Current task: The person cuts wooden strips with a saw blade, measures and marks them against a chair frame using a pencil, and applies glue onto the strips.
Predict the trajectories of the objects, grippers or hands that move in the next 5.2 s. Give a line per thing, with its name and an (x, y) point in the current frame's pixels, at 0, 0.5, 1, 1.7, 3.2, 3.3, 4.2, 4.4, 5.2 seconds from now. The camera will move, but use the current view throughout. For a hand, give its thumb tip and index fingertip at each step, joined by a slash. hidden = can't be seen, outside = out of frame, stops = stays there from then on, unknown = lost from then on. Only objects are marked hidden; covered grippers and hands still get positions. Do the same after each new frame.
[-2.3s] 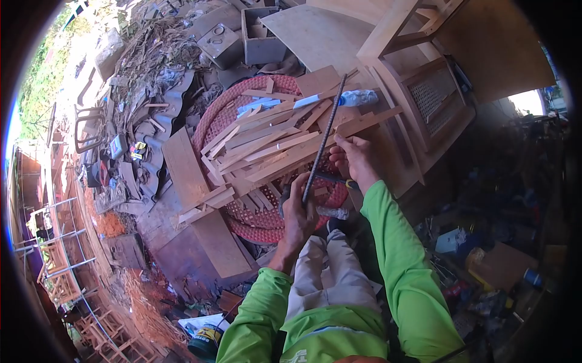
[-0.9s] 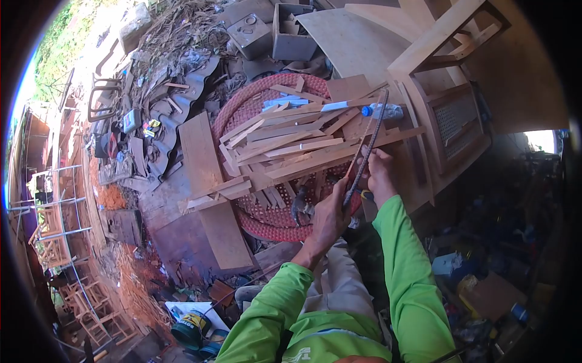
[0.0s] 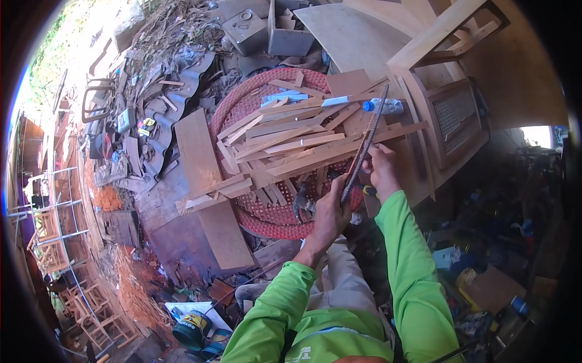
hacksaw with a bent rebar frame: (364, 145) (349, 166) (361, 135) (365, 139) (360, 148) (351, 162) (363, 141) (362, 141) (348, 173)
left hand: (349, 199)/(347, 175) (327, 218)/(330, 203) (340, 183)/(339, 171) (341, 190)/(345, 170) (339, 200)/(341, 186) (331, 211)/(332, 197) (342, 190)/(343, 175) (340, 190)/(343, 176) (328, 224)/(327, 216)
right hand: (365, 139)/(365, 147) (362, 140)/(363, 149) (361, 139)/(364, 149) (362, 139)/(363, 148) (361, 143)/(363, 152) (361, 141)/(363, 151) (371, 149)/(374, 139) stops

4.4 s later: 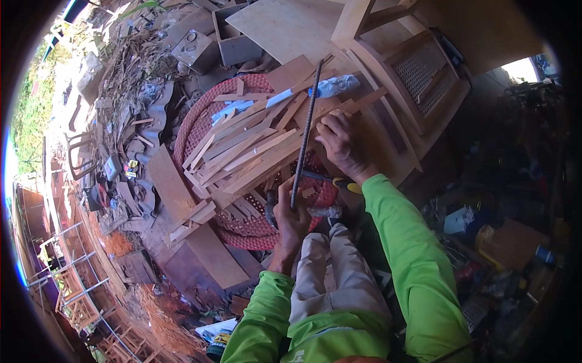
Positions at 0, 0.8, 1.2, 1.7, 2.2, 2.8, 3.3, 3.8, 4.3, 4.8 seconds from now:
hacksaw with a bent rebar frame: (306, 134) (301, 172) (303, 153) (302, 153) (302, 151) (298, 178) (299, 169) (302, 169) (300, 169) (311, 122)
left hand: (297, 193)/(295, 177) (291, 232)/(290, 223) (295, 213)/(293, 205) (293, 210)/(293, 203) (293, 210)/(292, 202) (289, 238)/(286, 230) (289, 231)/(288, 222) (291, 231)/(288, 221) (289, 230)/(285, 216) (302, 175)/(302, 170)

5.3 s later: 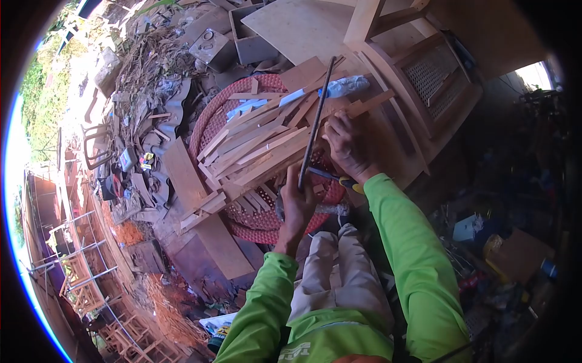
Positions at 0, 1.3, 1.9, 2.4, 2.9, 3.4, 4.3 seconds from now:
hacksaw with a bent rebar frame: (316, 123) (317, 124) (317, 126) (317, 126) (311, 155) (311, 150) (317, 129)
chisel with a yellow and black handle: (352, 185) (342, 184) (331, 176) (333, 169) stops
left hand: (308, 176)/(308, 170) (307, 173)/(307, 173) (308, 175)/(307, 170) (309, 175)/(308, 174) (299, 212)/(298, 200) (301, 205)/(299, 194) (306, 182)/(305, 175)
right hand: (326, 137)/(329, 131) (339, 170)/(344, 152) (340, 178)/(332, 169) (326, 142)/(324, 130) (323, 137)/(326, 133) (325, 136)/(326, 134) (328, 138)/(326, 132)

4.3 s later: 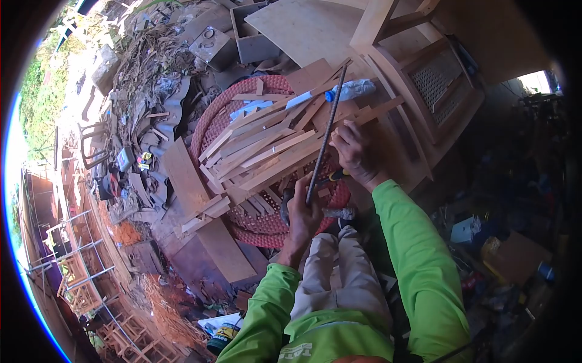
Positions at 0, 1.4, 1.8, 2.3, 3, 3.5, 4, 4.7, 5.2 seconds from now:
hacksaw with a bent rebar frame: (327, 134) (329, 128) (313, 173) (311, 170) (215, 211) (220, 238) (283, 268) (270, 271) (274, 227)
short thin wooden strip with mitred ends: (342, 124) (343, 123) (344, 122) (343, 124) (271, 179) (286, 120) (289, 186) (285, 186) (370, 161)
left hand: (315, 188)/(314, 181) (316, 180)/(316, 173) (298, 231)/(296, 222) (297, 228)/(297, 219) (233, 275)/(229, 263) (240, 297)/(234, 288) (272, 318)/(264, 304) (261, 317)/(246, 299) (244, 259)/(239, 249)
right hand: (338, 143)/(336, 137) (340, 144)/(336, 137) (340, 144)/(335, 139) (344, 140)/(334, 134) (283, 182)/(274, 179) (288, 160)/(280, 146) (300, 159)/(297, 155) (310, 185)/(298, 171) (390, 188)/(390, 173)

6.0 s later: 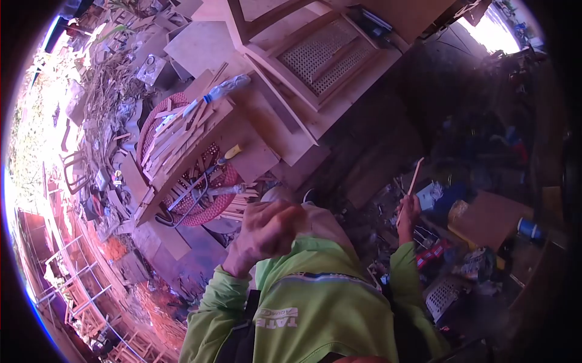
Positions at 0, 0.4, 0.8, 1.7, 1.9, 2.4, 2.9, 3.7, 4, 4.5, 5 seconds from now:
short thin wooden strip with mitred ends: (413, 183) (413, 143) (421, 113) (395, 58) (395, 47) (380, 38) (360, 30) stops
left hand: (294, 218)/(300, 212) (442, 211)/(459, 201) (372, 109)/(371, 106) (349, 92)/(347, 85) (340, 69)/(337, 59) (343, 55)/(339, 43) (335, 58)/(333, 49) (336, 57)/(333, 49) (340, 55)/(337, 47) (364, 63)/(363, 55) (364, 65)/(364, 56)
right hand: (407, 195)/(406, 194) (415, 149)/(409, 143) (425, 118)/(414, 112) (396, 56)/(390, 55) (396, 48)/(392, 45) (383, 42)/(380, 38) (366, 37)/(361, 26) (359, 35)/(352, 25) stops

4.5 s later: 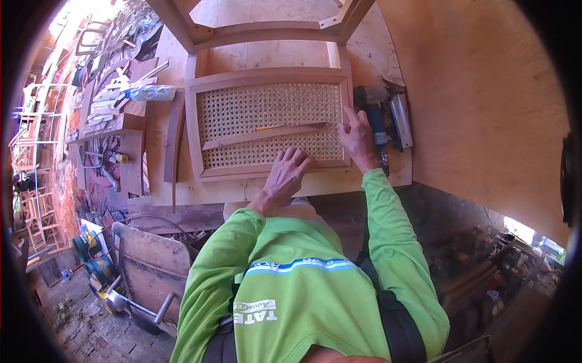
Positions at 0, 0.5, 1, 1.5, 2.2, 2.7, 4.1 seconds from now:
left hand: (302, 170)/(311, 159) (300, 172)/(311, 161) (303, 171)/(312, 162) (302, 169)/(312, 160) (297, 178)/(301, 162) (233, 194)/(234, 183) (198, 146)/(187, 146)
right hand: (342, 125)/(345, 106) (341, 126)/(345, 109) (342, 130)/(348, 114) (342, 128)/(347, 111) (342, 119)/(354, 108) (347, 114)/(353, 117) (348, 113)/(358, 111)

